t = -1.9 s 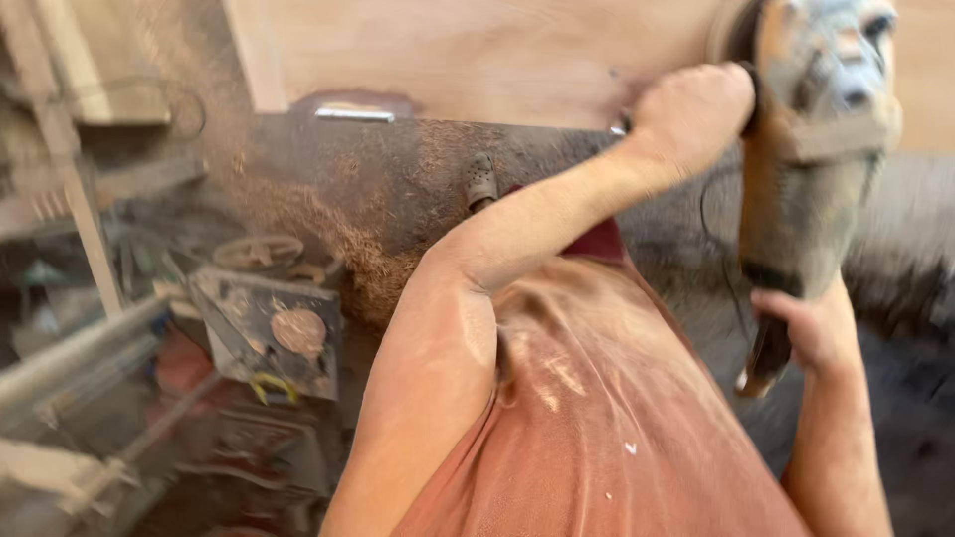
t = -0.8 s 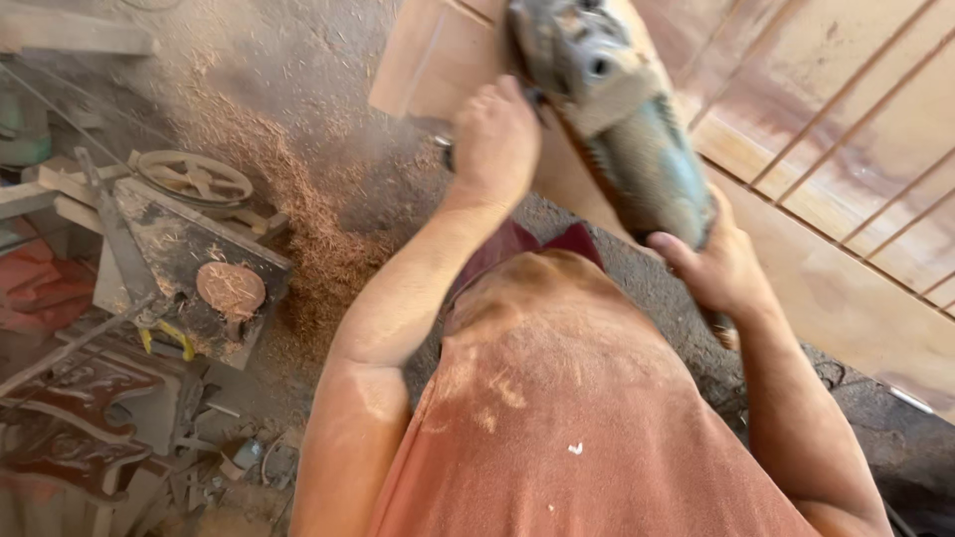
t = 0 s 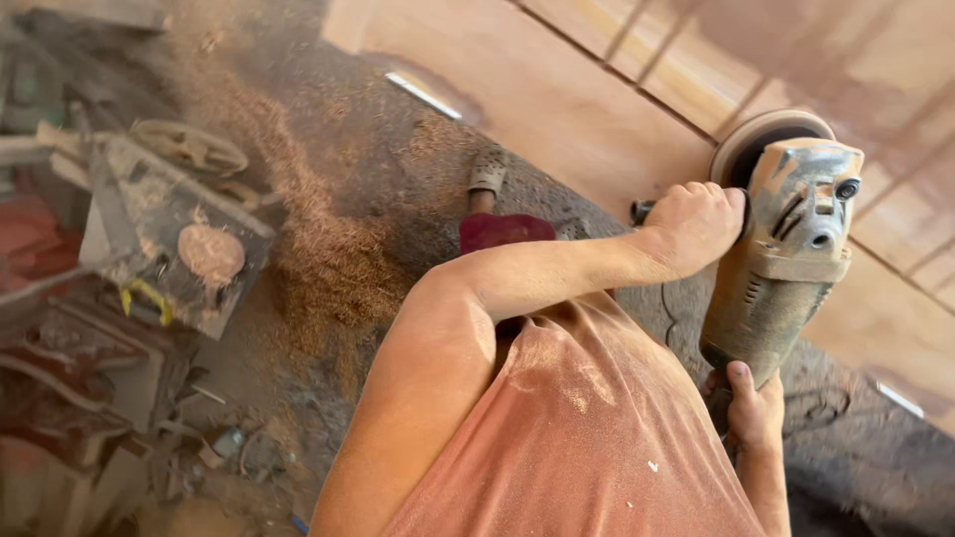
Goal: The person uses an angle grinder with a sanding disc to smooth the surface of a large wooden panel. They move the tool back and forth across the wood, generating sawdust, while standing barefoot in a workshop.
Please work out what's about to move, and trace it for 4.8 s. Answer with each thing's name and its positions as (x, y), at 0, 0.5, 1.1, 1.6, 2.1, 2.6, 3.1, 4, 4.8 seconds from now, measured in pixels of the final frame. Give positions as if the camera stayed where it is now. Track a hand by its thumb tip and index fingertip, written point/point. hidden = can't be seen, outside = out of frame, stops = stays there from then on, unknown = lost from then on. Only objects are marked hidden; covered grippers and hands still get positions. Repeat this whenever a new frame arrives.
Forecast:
teal and silver angle grinder: (776, 265) (577, 168) (562, 109) (509, 110) (652, 194) (558, 107) (736, 193) (759, 196) (869, 317)
left hand: (718, 215)/(715, 208) (497, 151)/(481, 127) (476, 88)/(454, 77) (431, 90)/(409, 61) (590, 164)/(567, 133) (480, 77)/(457, 77) (680, 170)/(653, 154) (694, 143)/(700, 126) (840, 255)/(838, 255)
right hand: (737, 362)/(736, 351) (599, 268)/(637, 235) (586, 225)/(633, 198) (538, 213)/(589, 185) (657, 291)/(681, 268) (580, 233)/(624, 190) (734, 299)/(770, 266) (744, 306)/(779, 279) (817, 391)/(824, 378)

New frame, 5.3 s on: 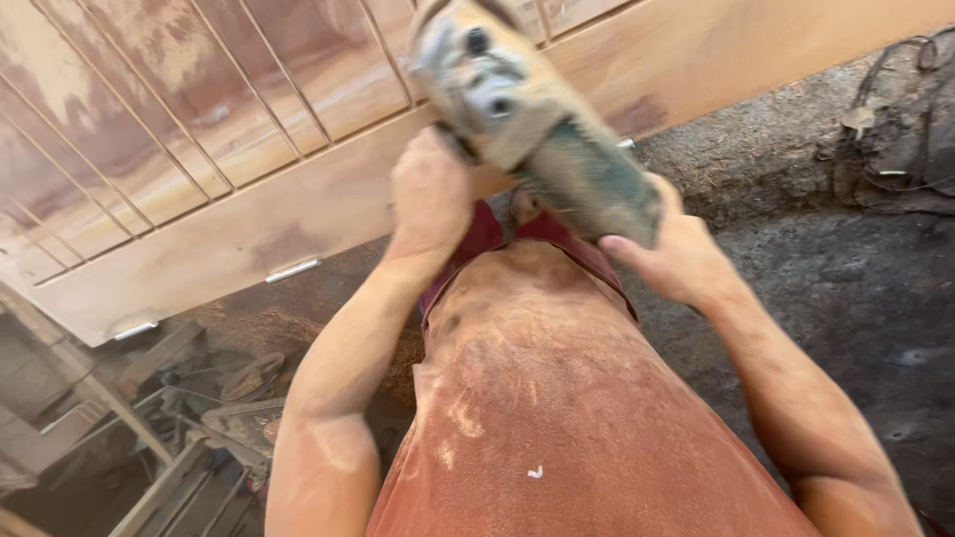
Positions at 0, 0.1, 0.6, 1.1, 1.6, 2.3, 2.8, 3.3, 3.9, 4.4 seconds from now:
teal and silver angle grinder: (534, 134) (605, 121) (570, 115) (507, 104) (680, 70) (293, 180) (186, 234) (298, 174) (389, 146) (242, 223)
left hand: (453, 148)/(440, 140) (512, 115)/(493, 120) (458, 118)/(442, 80) (413, 135)/(392, 102) (598, 55)/(570, 11) (234, 200)/(222, 197) (144, 264)/(148, 268) (209, 191)/(222, 201) (323, 147)/(315, 146) (204, 246)/(203, 250)
right hand: (608, 246)/(652, 172) (654, 234)/(704, 171) (602, 221)/(631, 192) (586, 213)/(634, 147) (693, 194)/(696, 179) (390, 271)/(403, 236) (269, 294)/(289, 223) (395, 249)/(417, 185) (463, 252)/(481, 227) (322, 300)/(337, 255)

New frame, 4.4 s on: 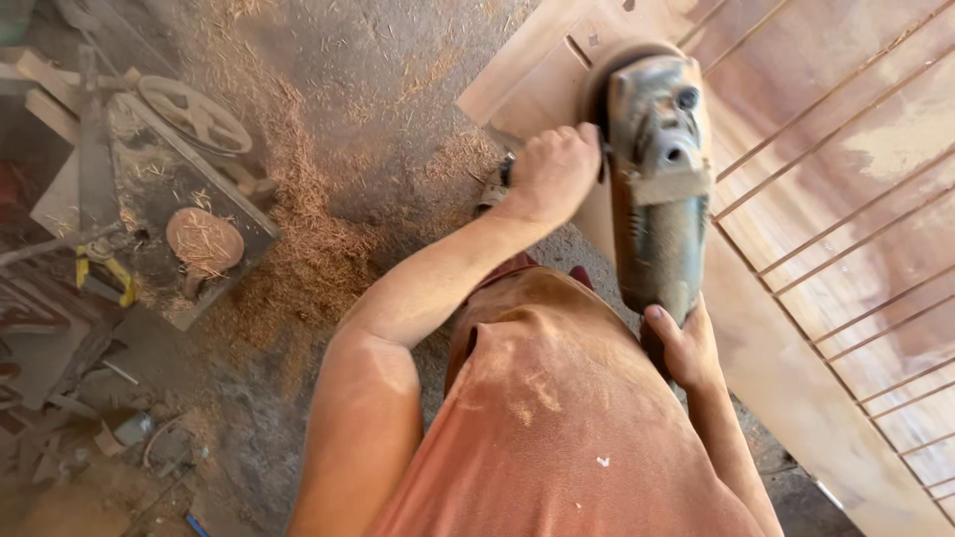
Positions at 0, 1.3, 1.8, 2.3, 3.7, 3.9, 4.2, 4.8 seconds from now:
teal and silver angle grinder: (661, 194) (662, 170) (575, 93) (743, 262) (788, 363) (722, 281) (713, 279) (770, 337)
left hand: (580, 145)/(574, 146) (575, 94)/(571, 93) (497, 50)/(483, 37) (697, 183)/(689, 180) (784, 312)/(800, 288) (701, 241)/(718, 207) (682, 241)/(689, 203) (768, 288)/(789, 257)
right hand: (650, 308)/(664, 281) (651, 249)/(695, 216) (602, 231)/(664, 179) (712, 350)/(759, 329) (735, 410)/(748, 402) (676, 362)/(719, 349) (681, 366)/(725, 350) (718, 390)/(724, 375)

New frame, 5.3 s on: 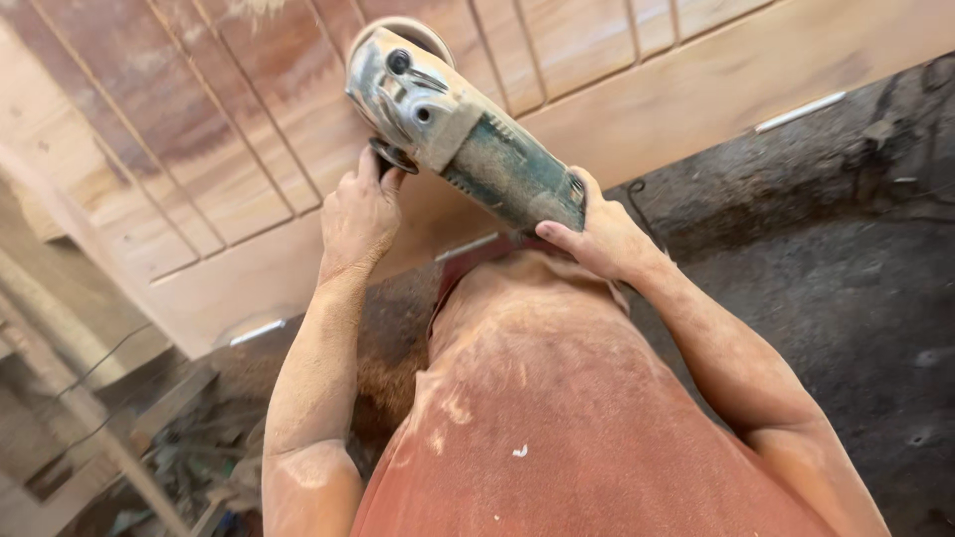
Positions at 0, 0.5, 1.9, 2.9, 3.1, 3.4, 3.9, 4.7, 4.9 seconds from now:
teal and silver angle grinder: (466, 142) (707, 76) (710, 96) (814, 72) (736, 100) (514, 142) (357, 226) (344, 225) (425, 178)
left hand: (400, 169)/(376, 143) (619, 90)/(593, 62) (611, 64)/(608, 57) (719, 39)/(717, 14) (644, 66)/(637, 48) (439, 149)/(427, 141) (310, 239)/(298, 236) (288, 254)/(272, 247) (347, 193)/(341, 195)
right hand: (546, 227)/(581, 163) (744, 179)/(764, 150) (709, 209)/(739, 188) (802, 186)/(799, 177) (730, 219)/(737, 188) (571, 248)/(582, 219) (439, 319)/(442, 277) (426, 294)/(442, 222) (503, 260)/(522, 206)

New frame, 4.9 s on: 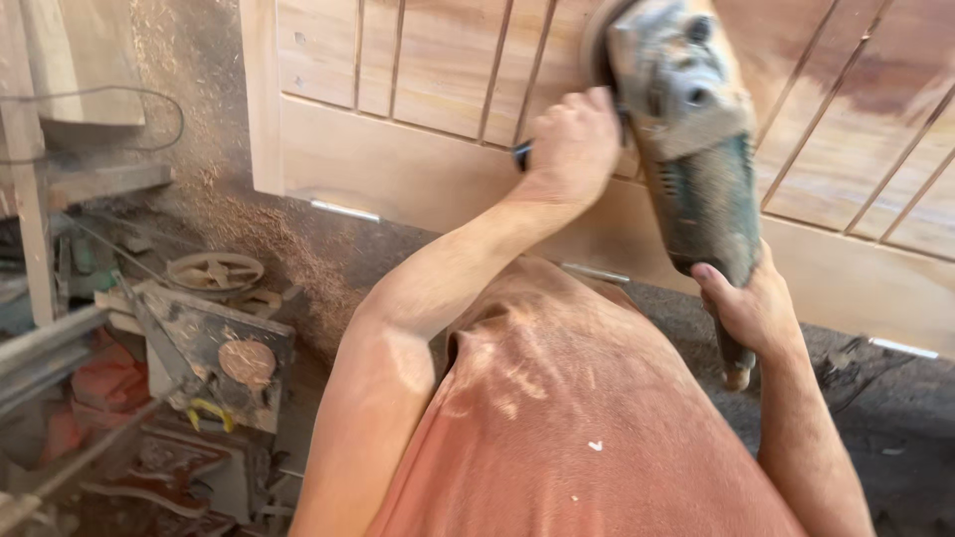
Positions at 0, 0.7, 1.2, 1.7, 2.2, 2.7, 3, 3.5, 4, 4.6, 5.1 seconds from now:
teal and silver angle grinder: (691, 152) (744, 182) (543, 107) (701, 150) (908, 213) (756, 195) (582, 140) (520, 125) (487, 97) (553, 73) (762, 168)
left hand: (596, 111)/(587, 109) (671, 122)/(668, 118) (443, 84)/(440, 85) (608, 110)/(602, 108) (837, 145)/(831, 139) (694, 148)/(688, 136) (504, 129)/(485, 88) (428, 117)/(409, 88) (395, 92)/(372, 60) (467, 65)/(449, 29) (708, 126)/(695, 80)
right hand: (698, 268)/(739, 234) (704, 297)/(723, 278) (576, 224)/(623, 179) (723, 268)/(766, 225) (873, 320)/(879, 305) (724, 311)/(731, 295) (608, 260)/(640, 226) (557, 238)/(598, 207) (542, 208)/(579, 180) (585, 202)/(621, 159) (729, 279)/(725, 270)

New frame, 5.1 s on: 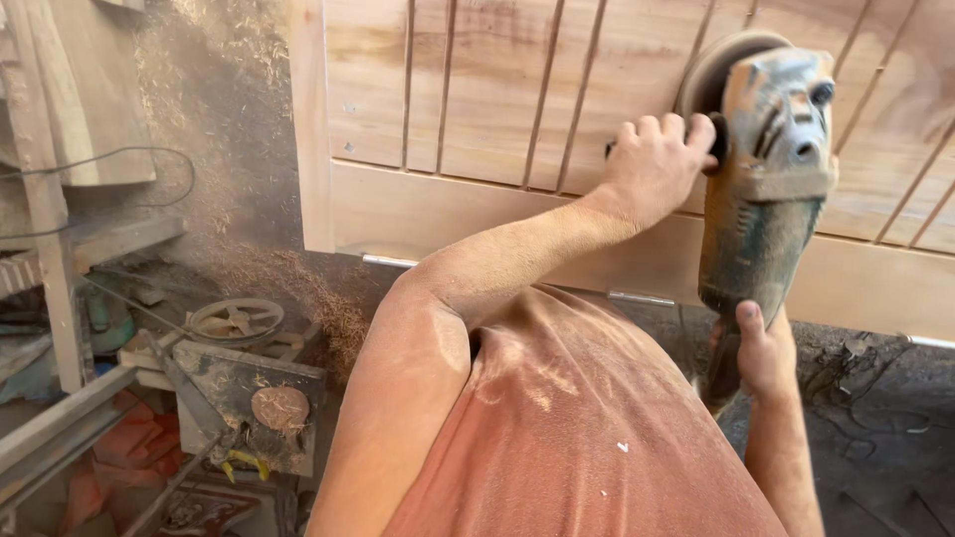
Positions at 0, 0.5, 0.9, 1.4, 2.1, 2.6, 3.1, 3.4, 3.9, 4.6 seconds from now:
teal and silver angle grinder: (768, 194) (543, 164) (469, 96) (444, 95) (484, 74) (430, 140) (586, 174) (487, 141) (658, 169) (544, 181)
left hand: (713, 157)/(696, 115) (458, 144)/(457, 143) (389, 90)/(381, 83) (358, 89)/(348, 84) (383, 59)/(375, 55) (347, 150)/(335, 133) (504, 134)/(501, 135) (401, 133)/(392, 123) (576, 125)/(571, 130) (470, 163)/(460, 130)
right hand: (745, 302)/(738, 289) (576, 276)/(609, 234) (515, 217)/(564, 165) (498, 210)/(548, 157) (524, 196)/(560, 171) (488, 236)/(535, 182) (593, 281)/(617, 262) (529, 256)/(578, 210) (653, 282)/(680, 264) (553, 286)/(591, 257)

